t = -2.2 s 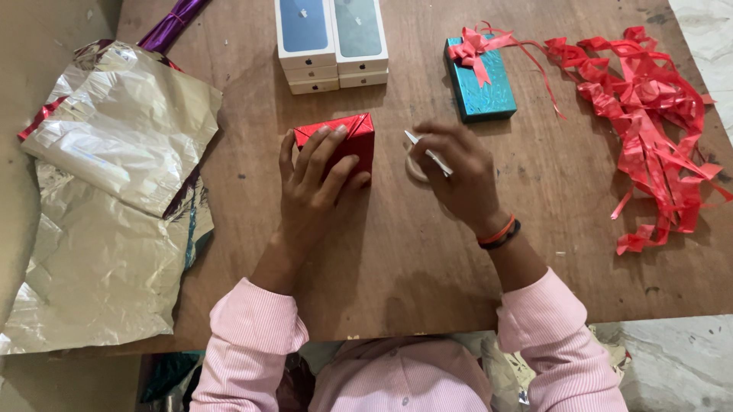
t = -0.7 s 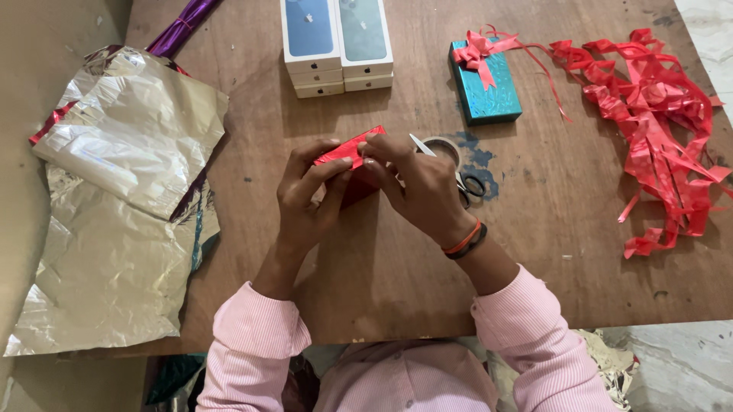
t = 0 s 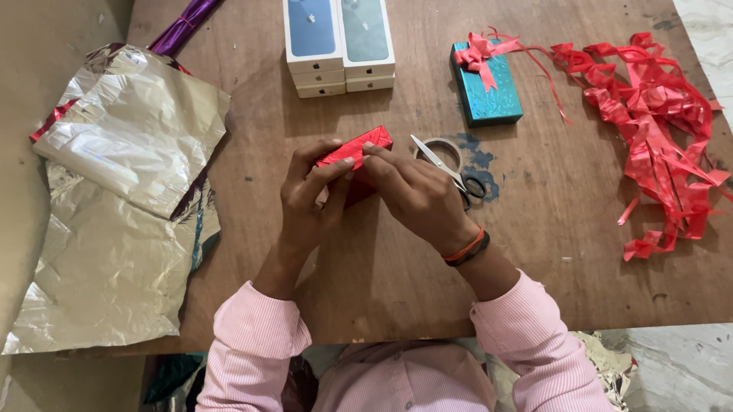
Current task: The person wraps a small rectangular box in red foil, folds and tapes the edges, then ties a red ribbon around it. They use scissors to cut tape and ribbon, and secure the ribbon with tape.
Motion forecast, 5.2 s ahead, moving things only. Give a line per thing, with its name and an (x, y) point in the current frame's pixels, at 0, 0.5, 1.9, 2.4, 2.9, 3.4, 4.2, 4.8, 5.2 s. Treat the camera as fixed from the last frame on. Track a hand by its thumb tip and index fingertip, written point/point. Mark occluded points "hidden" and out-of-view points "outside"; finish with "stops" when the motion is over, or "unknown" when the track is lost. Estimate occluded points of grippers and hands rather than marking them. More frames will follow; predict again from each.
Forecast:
left hand: (348, 171)/(349, 160) (346, 170)/(345, 158) (344, 168)/(344, 156) (340, 166)/(340, 152) (339, 167)/(339, 152) (338, 167)/(338, 152) (341, 170)/(339, 154) (330, 156)/(321, 135) (325, 160)/(324, 126)
right hand: (377, 173)/(371, 158) (380, 180)/(366, 157) (346, 193)/(357, 154) (345, 196)/(355, 163) (346, 200)/(355, 166) (342, 200)/(346, 167) (357, 188)/(373, 151) (366, 171)/(377, 147) (380, 174)/(390, 149)

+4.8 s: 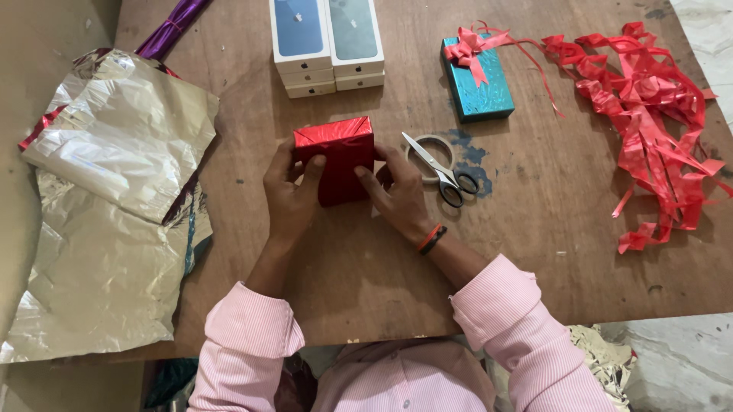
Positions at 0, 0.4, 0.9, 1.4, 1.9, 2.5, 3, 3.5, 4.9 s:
red foil-wrapped box: (337, 160) (338, 152) (353, 164) (352, 168) (342, 179) (341, 164) (330, 192) (323, 205) (334, 181)
left hand: (320, 155)/(311, 134) (315, 159)/(314, 125) (317, 159)/(329, 149) (322, 159)/(342, 159) (316, 159)/(336, 162) (316, 154)/(322, 145) (306, 150)/(302, 130) (241, 155)/(258, 120) (306, 154)/(286, 135)
right hand: (358, 170)/(369, 144) (372, 172)/(381, 147) (363, 179)/(356, 165) (338, 229)/(304, 228) (356, 193)/(330, 178) (389, 157)/(405, 113) (351, 193)/(358, 140) (348, 203)/(349, 152) (355, 181)/(359, 162)

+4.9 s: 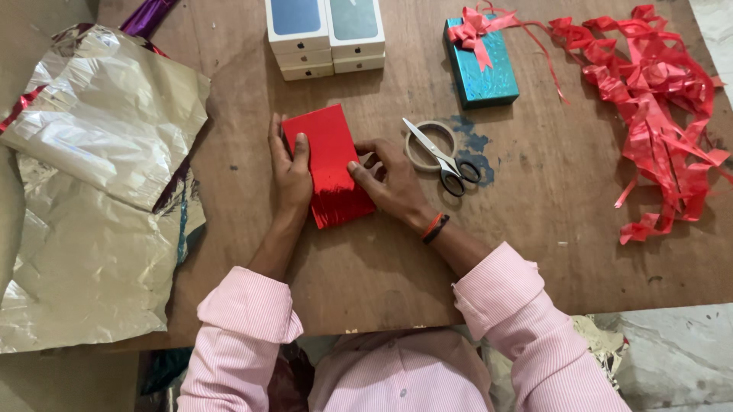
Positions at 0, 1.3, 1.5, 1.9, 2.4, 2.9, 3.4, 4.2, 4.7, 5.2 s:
red foil-wrapped box: (329, 165) (340, 175) (343, 174) (355, 176) (357, 179) (353, 177) (338, 176) stops
red pull-bow ribbon: hidden hidden hidden hidden hidden (630, 134) (341, 125) (322, 135) (325, 136) (313, 139)
left hand: (299, 136)/(278, 115) (321, 140)/(306, 120) (322, 140)/(308, 121) (333, 141)/(319, 123) (333, 145)/(319, 127) (333, 145)/(317, 124) (349, 164)/(344, 151) (321, 146)/(328, 147) (332, 152)/(329, 163) (315, 145)/(322, 148)
right hand: (351, 165)/(355, 145) (534, 95)/(527, 101) (616, 116)/(612, 117) (699, 149)/(705, 146) (656, 157)/(662, 154) (588, 119)/(586, 114) (349, 145)/(347, 132) (333, 174)/(342, 141) (338, 173)/(348, 140) (349, 158)/(354, 143)

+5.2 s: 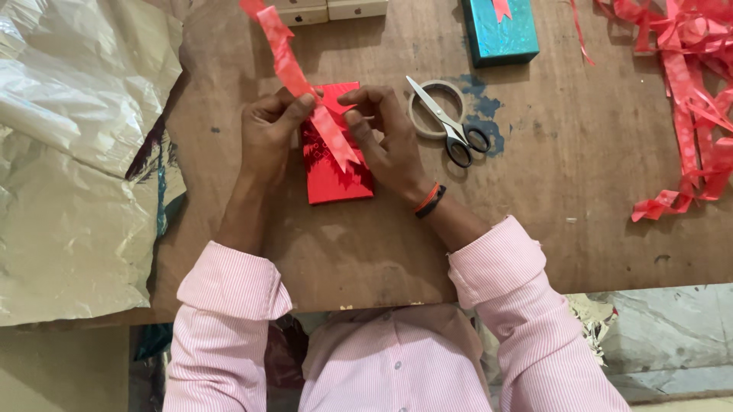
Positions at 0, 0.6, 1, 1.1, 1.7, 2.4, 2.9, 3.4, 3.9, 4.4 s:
red pull-bow ribbon: (305, 92) (311, 86) (308, 83) (310, 86) (313, 90) (309, 90) (283, 81) (292, 74) (291, 74) (276, 73)
left hand: (308, 99)/(316, 102) (322, 102)/(331, 101) (323, 106)/(332, 104) (323, 106)/(332, 104) (327, 109)/(333, 103) (332, 115)/(335, 101) (305, 94)/(311, 88) (290, 88)/(296, 82) (290, 88)/(299, 84) (281, 82)/(288, 74)
right hand: (348, 117)/(354, 98) (339, 134)/(338, 114) (341, 132)/(337, 109) (342, 129)/(336, 112) (338, 139)/(336, 120) (339, 139)/(339, 117) (334, 138)/(343, 128) (320, 163)/(320, 155) (310, 184)/(307, 177) (301, 205)/(301, 196)

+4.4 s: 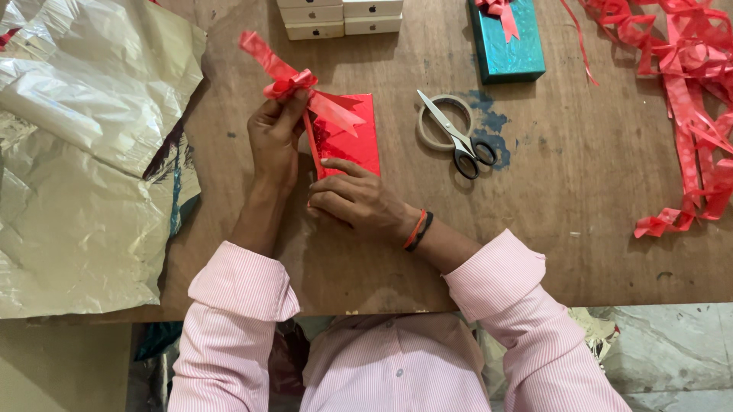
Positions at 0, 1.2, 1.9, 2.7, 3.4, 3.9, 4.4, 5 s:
red pull-bow ribbon: (294, 85) (304, 87) (315, 92) (308, 93) (299, 96) (309, 105) stops
left hand: (297, 94)/(304, 87) (311, 104)/(312, 87) (322, 109)/(328, 100) (317, 108)/(322, 92) (307, 112)/(307, 79) (321, 116)/(324, 92) (321, 125)/(327, 99) (316, 121)/(322, 102)
right hand: (312, 211)/(313, 202) (333, 182)/(338, 148) (332, 177)/(331, 129) (332, 161)/(332, 120) (360, 131)/(353, 115) (369, 120)/(371, 114) (381, 116)/(379, 111) (387, 112)/(384, 106)

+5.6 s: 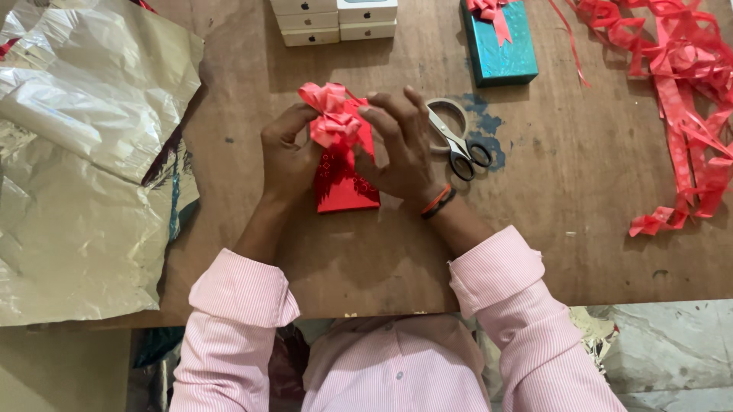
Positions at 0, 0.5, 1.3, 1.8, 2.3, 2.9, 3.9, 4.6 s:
red pull-bow ribbon: (336, 116) (343, 121) (351, 117) (354, 117) (392, 91) (370, 104) (346, 134) (346, 137)
left hand: (328, 125)/(329, 113) (336, 134)/(340, 118) (350, 134)/(348, 123) (348, 133)/(347, 125) (337, 125)/(333, 119) (263, 121)/(262, 85) (338, 136)/(329, 106) (338, 136)/(327, 94)
right hand: (361, 142)/(367, 109) (355, 141)/(355, 118) (365, 129)/(368, 118) (359, 134)/(361, 117) (405, 94)/(408, 93) (382, 106)/(381, 108) (355, 134)/(359, 131) (355, 136)/(367, 120)

